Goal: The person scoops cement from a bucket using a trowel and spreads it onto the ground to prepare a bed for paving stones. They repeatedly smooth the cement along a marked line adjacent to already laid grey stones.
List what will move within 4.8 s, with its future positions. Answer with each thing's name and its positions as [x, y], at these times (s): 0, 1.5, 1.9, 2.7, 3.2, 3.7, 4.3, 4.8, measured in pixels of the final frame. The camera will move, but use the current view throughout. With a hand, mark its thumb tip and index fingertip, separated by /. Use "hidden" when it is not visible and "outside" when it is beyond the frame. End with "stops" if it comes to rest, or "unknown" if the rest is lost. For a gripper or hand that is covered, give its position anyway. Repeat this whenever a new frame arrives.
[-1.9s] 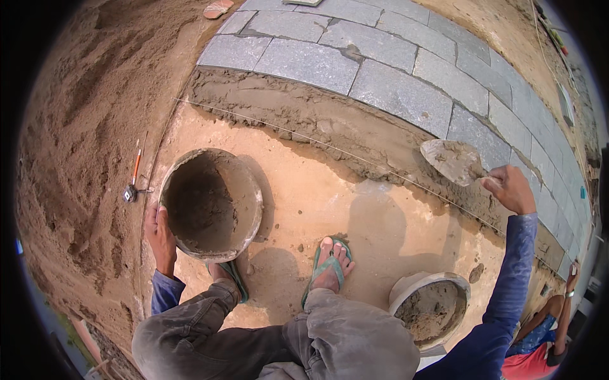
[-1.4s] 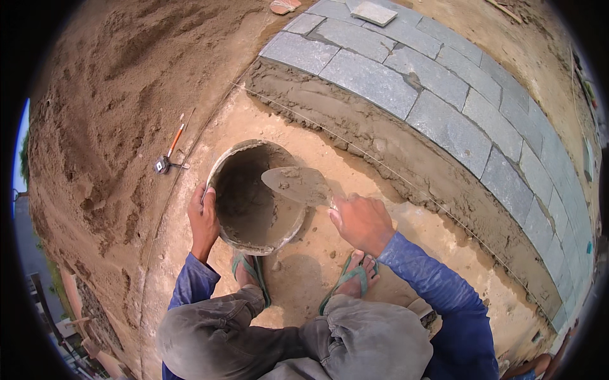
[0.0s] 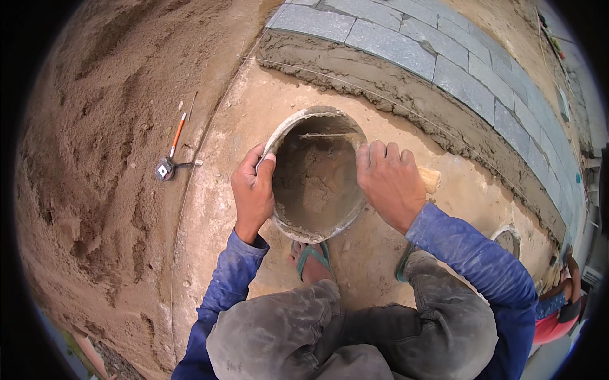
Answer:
steel trowel with wooden handle: [343, 137] [350, 204] [431, 227] [525, 281] [457, 179] [438, 185] [447, 186] [429, 213]
nearly empty cement bucket: [317, 175] [367, 175] [420, 187] [433, 200] [432, 202] [431, 198] [434, 200] [440, 204]
left hand: [270, 156]/[273, 144] [331, 151]/[327, 138] [407, 149]/[402, 139] [427, 156]/[425, 154] [435, 159]/[429, 150] [434, 153]/[426, 143] [440, 161]/[431, 148] [448, 163]/[438, 152]
right hand: [373, 163]/[375, 151] [356, 231]/[355, 219] [428, 257]/[423, 252] [507, 307]/[514, 307] [449, 200]/[451, 203] [436, 218]/[441, 212] [445, 221]/[450, 216] [434, 238]/[439, 232]

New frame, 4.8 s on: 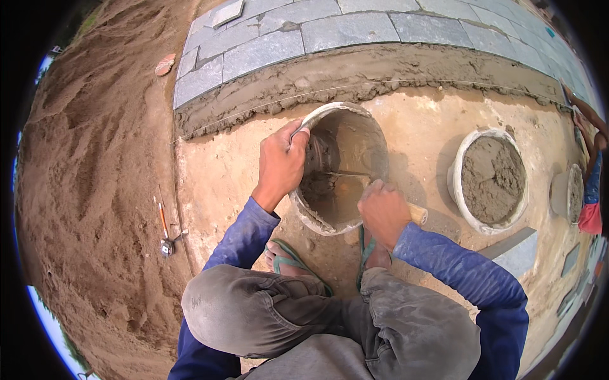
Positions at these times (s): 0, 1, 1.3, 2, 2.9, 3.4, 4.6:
steel trowel with wooden handle: [356, 179] [324, 195] [384, 196] [408, 188] [351, 160] [350, 185] [512, 197]
nearly empty cement bucket: [338, 169] [324, 179] [319, 174] [324, 172] [334, 175] [346, 181] [285, 167]
left hand: [307, 130]/[304, 124] [278, 158]/[283, 145] [259, 151]/[265, 141] [280, 139]/[285, 131] [301, 139]/[300, 130] [315, 156]/[317, 143] [223, 159]/[226, 150]
right hand: [377, 201]/[381, 191] [348, 219]/[362, 222] [413, 236]/[425, 237] [435, 230]/[442, 214] [372, 200]/[372, 181] [365, 225]/[367, 224] [507, 218]/[511, 225]

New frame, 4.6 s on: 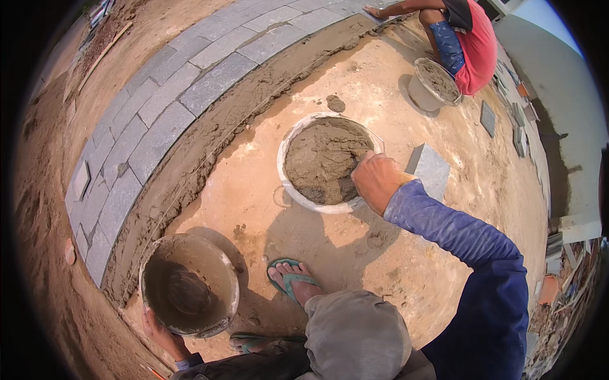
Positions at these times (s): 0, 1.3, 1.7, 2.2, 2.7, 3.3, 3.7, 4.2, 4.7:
steel trowel with wooden handle: [360, 158] [431, 150] [516, 191] [501, 211] [500, 211] [500, 211] [500, 211] [500, 211] [484, 219]
nearly empty cement bucket: [189, 285] hidden outside outside [467, 250] [566, 246] [516, 241] stops
white bucket full of cement: [329, 162] [394, 168] [495, 189] [487, 206] stops
left hand: [148, 310]/[146, 302] outside unknown
right hand: [369, 178]/[379, 179] [422, 148]/[434, 175] [515, 187]/[516, 198] [503, 210]/[499, 215] [543, 289]/[514, 302] [581, 250]/[573, 252] [527, 245]/[524, 244] [511, 232]/[501, 224] [486, 219]/[480, 230]

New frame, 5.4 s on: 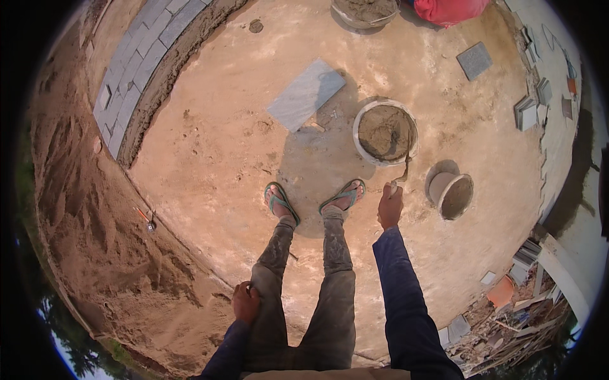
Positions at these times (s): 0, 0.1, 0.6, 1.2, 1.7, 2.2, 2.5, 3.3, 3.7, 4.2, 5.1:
steel trowel with wooden handle: [407, 160] [412, 160] [393, 176] [400, 152] [398, 151] [398, 151] [398, 151] [398, 151] [398, 151] [403, 156] [411, 164]
white bucket full of cement: [385, 133] [385, 133] [385, 133] [385, 133] [385, 133] [385, 133] [385, 133] [385, 133] [385, 133] [384, 128] [402, 141]
stack of grey paving stones: [305, 95] [305, 95] [305, 95] [303, 97] [302, 96] [310, 91] [313, 86] [405, 57] [395, 61] [397, 67] [404, 73]
left hand: [253, 290]/[250, 285] [251, 289]/[248, 284] [250, 279]/[245, 272] [274, 121]/[276, 128] [272, 112]/[278, 112] [298, 112]/[299, 110] [312, 106]/[309, 106] [410, 65]/[401, 64] [382, 70]/[377, 71] [387, 75]/[382, 77] [398, 83]/[390, 86]
right hand: [388, 186]/[392, 190] [391, 182]/[395, 186] [368, 204]/[375, 207] [389, 179]/[397, 176] [403, 176]/[414, 174] [338, 113]/[348, 115] [327, 80]/[326, 91] [425, 62]/[416, 62] [418, 96]/[415, 96] [404, 145]/[401, 146] [431, 155]/[427, 162]

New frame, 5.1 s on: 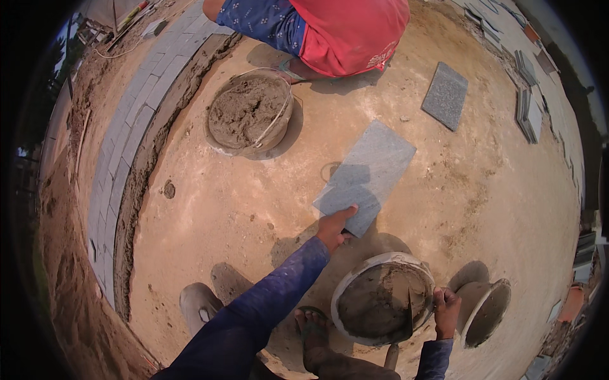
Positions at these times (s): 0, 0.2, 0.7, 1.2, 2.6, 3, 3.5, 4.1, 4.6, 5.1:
steel trowel with wooden handle: [407, 318] [411, 319] [408, 324] [436, 321] [275, 220] [246, 288] [266, 291] [282, 301] [278, 285] [279, 283]
left hand: [356, 206]/[351, 208] [359, 204]/[352, 209] [343, 219]/[338, 223] [226, 282]/[231, 274] outside outside outside outside stops
right hand: [438, 289]/[435, 298] [441, 289]/[438, 301] [445, 301]/[446, 307] [411, 368]/[428, 363] [279, 246]/[294, 234] [256, 315]/[265, 303] [274, 319]/[284, 307] [286, 328]/[297, 318] [285, 312]/[298, 301] [286, 312]/[296, 301]

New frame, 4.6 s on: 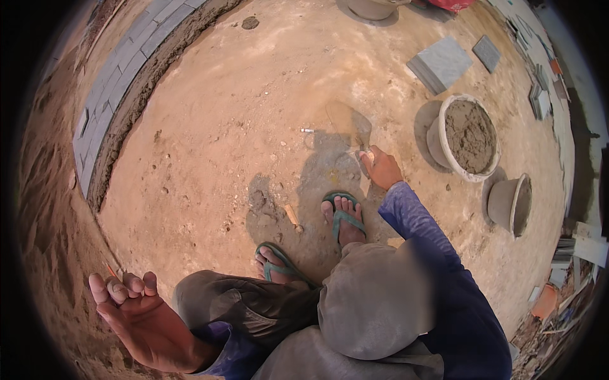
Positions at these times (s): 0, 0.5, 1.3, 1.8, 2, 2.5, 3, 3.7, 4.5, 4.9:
steel trowel with wooden handle: [352, 129] [352, 128] [355, 124] [331, 140] [352, 118] [299, 163] [354, 143] [379, 40] [324, 94] [306, 121]
left hand: [104, 319]/[94, 266] [100, 311]/[93, 256] [99, 310]/[94, 254] [104, 307]/[100, 246] [103, 316]/[96, 257] [101, 309]/[95, 250] [106, 310]/[99, 252] [118, 262]/[113, 237] [110, 300]/[103, 272] [114, 309]/[106, 282]
right hand: [363, 153]/[372, 148] [359, 156]/[368, 150] [364, 153]/[373, 148] [341, 168]/[350, 162] [347, 151]/[355, 147] [326, 178]/[337, 174] [362, 176]/[371, 175] [380, 49]/[388, 49] [343, 114]/[349, 107] [324, 135]/[328, 123]

